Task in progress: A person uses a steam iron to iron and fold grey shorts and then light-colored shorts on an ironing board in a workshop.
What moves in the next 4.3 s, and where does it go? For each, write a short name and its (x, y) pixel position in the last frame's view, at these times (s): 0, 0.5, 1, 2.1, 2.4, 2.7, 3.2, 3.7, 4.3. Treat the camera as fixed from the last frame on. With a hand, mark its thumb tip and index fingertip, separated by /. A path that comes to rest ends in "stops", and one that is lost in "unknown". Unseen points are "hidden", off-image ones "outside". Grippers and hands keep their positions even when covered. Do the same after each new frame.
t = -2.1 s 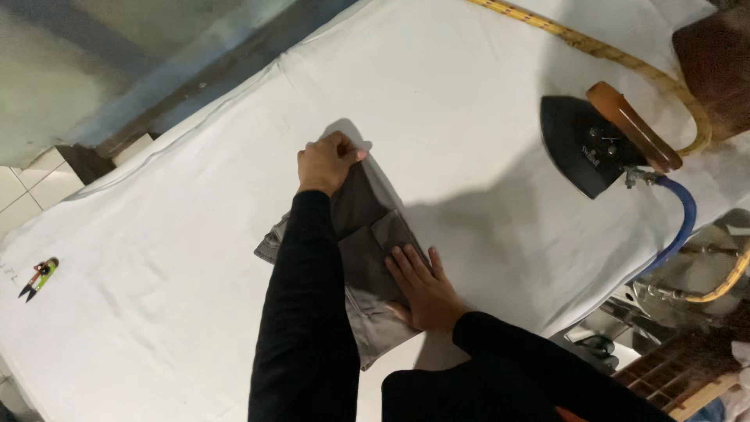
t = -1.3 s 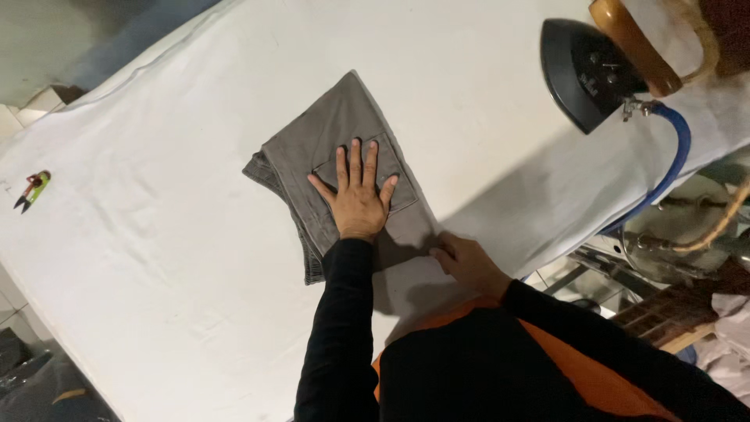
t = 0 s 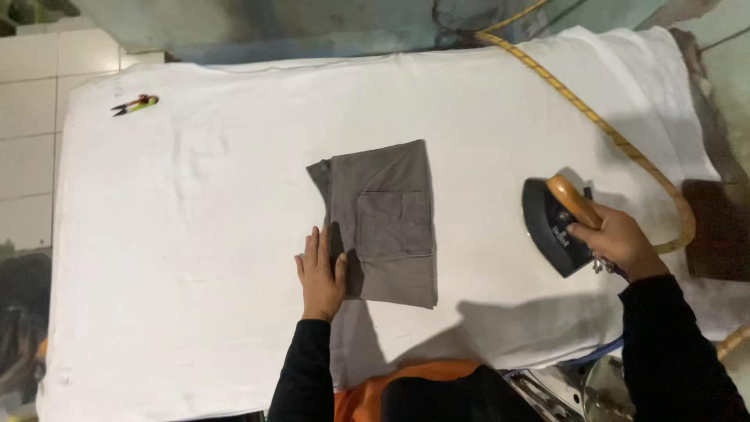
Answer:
grey shorts: (377, 223) (386, 230) (388, 229) (379, 218) (379, 218) (379, 218) (379, 224) (345, 150) (330, 217)
black steam iron with wooden handle: (562, 225) (386, 217) (370, 164) (514, 275) stops
left hand: (341, 257)/(326, 229) (333, 278)/(310, 270) (328, 278)/(310, 268) (517, 287)/(532, 247) (523, 295)/(530, 250) (354, 244)/(312, 222) (363, 242)/(322, 235) (290, 184)/(282, 177) (333, 245)/(330, 223)
right hand: (571, 228)/(570, 202) (395, 213)/(393, 208) (374, 160)/(381, 158) (537, 254)/(547, 230) (533, 255)/(542, 235) (503, 203)/(503, 184) (353, 186)/(342, 155) (389, 162)/(382, 139) (379, 262)/(379, 242)

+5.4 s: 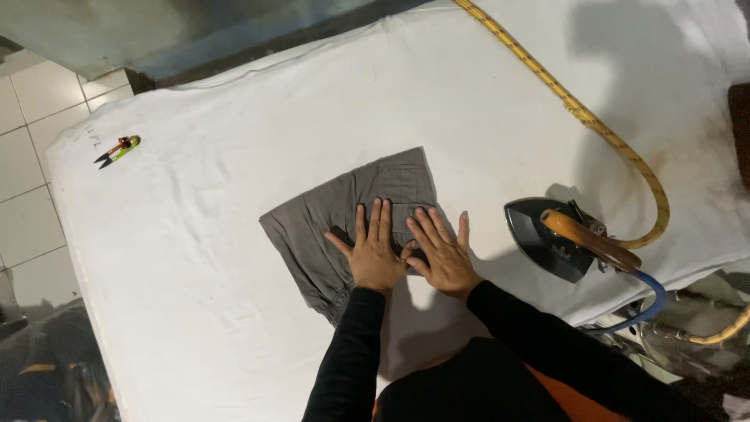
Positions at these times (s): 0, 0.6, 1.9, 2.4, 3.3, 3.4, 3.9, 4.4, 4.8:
black steam iron with wooden handle: (559, 238) (559, 238) (446, 244) (391, 182) (358, 278) (373, 286) (447, 226) (611, 193) (627, 195)
left hand: (409, 247)/(386, 202) (389, 213)/(390, 188) (388, 313)/(352, 283) (341, 322)/(332, 306) (330, 320)/(311, 317) (332, 318)/(314, 316) (334, 316)/(314, 311) (329, 313)/(297, 304) (301, 300)/(302, 300)
right hand: (407, 257)/(410, 220) (414, 255)/(412, 222) (460, 253)/(463, 238) (396, 188)/(395, 171) (373, 281)/(371, 276) (385, 293)/(384, 289) (467, 229)/(464, 214) (610, 189)/(626, 195) (482, 224)/(480, 218)

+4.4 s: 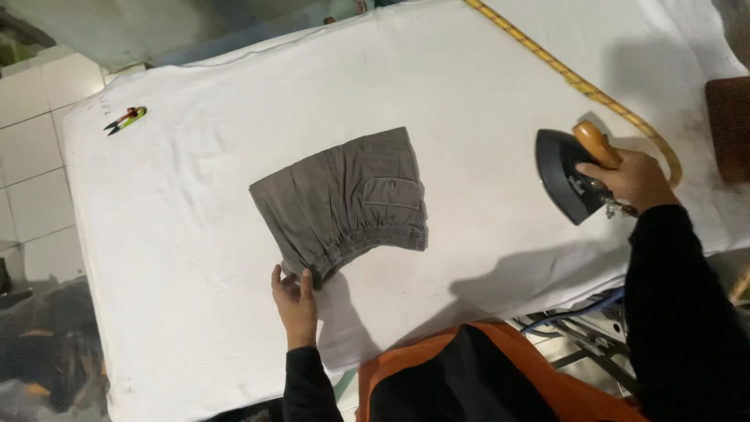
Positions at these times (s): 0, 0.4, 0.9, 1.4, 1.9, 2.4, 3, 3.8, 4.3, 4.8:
grey shorts: (342, 202) (341, 206) (348, 203) (354, 205) (415, 236) (406, 241) (408, 238) outside outside outside
black steam iron with wooden handle: (580, 171) (603, 164) stops
left hand: (305, 273)/(277, 267) (282, 264)/(285, 267) (296, 250)/(295, 252) (311, 278)/(311, 249) (345, 285)/(352, 280) (334, 283)/(306, 278) (366, 225)/(328, 214) outside outside (277, 408)/(234, 394)
right hand: (580, 167)/(596, 176) (458, 199)/(457, 194) (392, 204)/(415, 191) (417, 199)/(412, 181) (426, 114)/(417, 137) (459, 267)/(451, 260) (441, 267)/(448, 261) outside/(240, 396) outside (327, 354)/(312, 341)

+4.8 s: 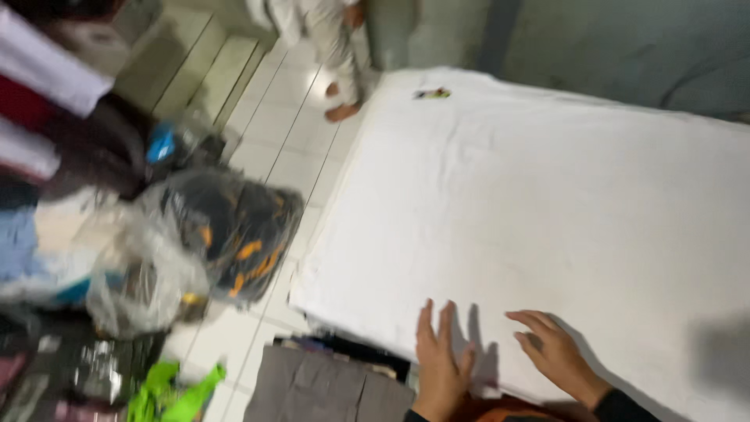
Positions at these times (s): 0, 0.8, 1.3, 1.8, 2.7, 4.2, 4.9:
light beige shorts: hidden outside outside outside (738, 261) (688, 231) (670, 206)
right hand: (518, 336)/(508, 316) outside outside outside (637, 356)/(656, 319) (598, 320)/(584, 305) (578, 312)/(590, 264)

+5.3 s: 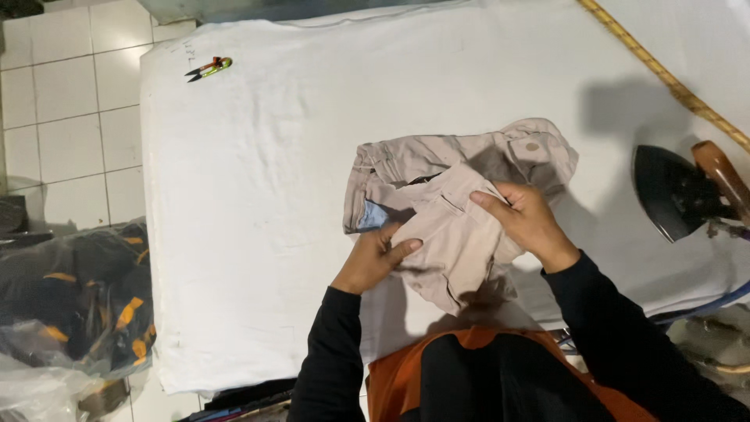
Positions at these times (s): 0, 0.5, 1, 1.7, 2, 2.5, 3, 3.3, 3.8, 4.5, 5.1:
light beige shorts: (457, 217) (483, 215) (562, 173) (570, 204) (570, 214) (515, 206) (517, 212) (533, 216) (539, 215) (518, 206) (518, 211)
left hand: (424, 243)/(422, 234) (382, 240)/(381, 218) (409, 234)/(399, 247) (528, 222)/(524, 162) (520, 238)/(515, 211) (542, 245)/(530, 241) (545, 255)/(536, 251) (551, 252)/(546, 252) (536, 234)/(541, 236) (547, 230)/(529, 205) (547, 260)/(563, 220)
right hand: (479, 196)/(478, 205) (587, 178)/(584, 191) outside (608, 192)/(607, 151) (634, 156)/(647, 131) (536, 220)/(538, 232) (549, 238)/(550, 239) (565, 256)/(562, 262) (579, 220)/(582, 218) (543, 228)/(533, 212) (559, 238)/(566, 244)

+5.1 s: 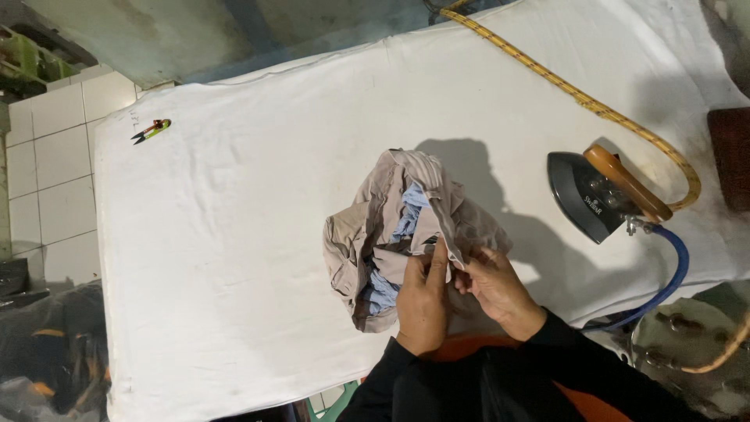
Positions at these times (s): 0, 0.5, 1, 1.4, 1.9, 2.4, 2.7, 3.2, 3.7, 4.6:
light beige shorts: (410, 234) (413, 224) (352, 223) (395, 210) (395, 206) (401, 214) (394, 213) (385, 215) (385, 221) (461, 228)
left hand: (441, 278)/(440, 240) (355, 266)/(354, 238) (232, 274)/(227, 255) (375, 257)/(365, 262) (384, 261)/(376, 247) (386, 256)/(372, 254) (365, 259)/(343, 250) (359, 232)/(357, 217) (375, 292)/(359, 306) (378, 293)/(367, 249)
right hand: (454, 255)/(461, 261) (388, 256)/(391, 259) (493, 209)/(478, 199) (478, 201)/(467, 182) (400, 254)/(401, 246) (432, 245)/(434, 240) (443, 245)/(444, 236) (367, 234)/(359, 204) (388, 211)/(377, 199) (596, 107)/(578, 63)

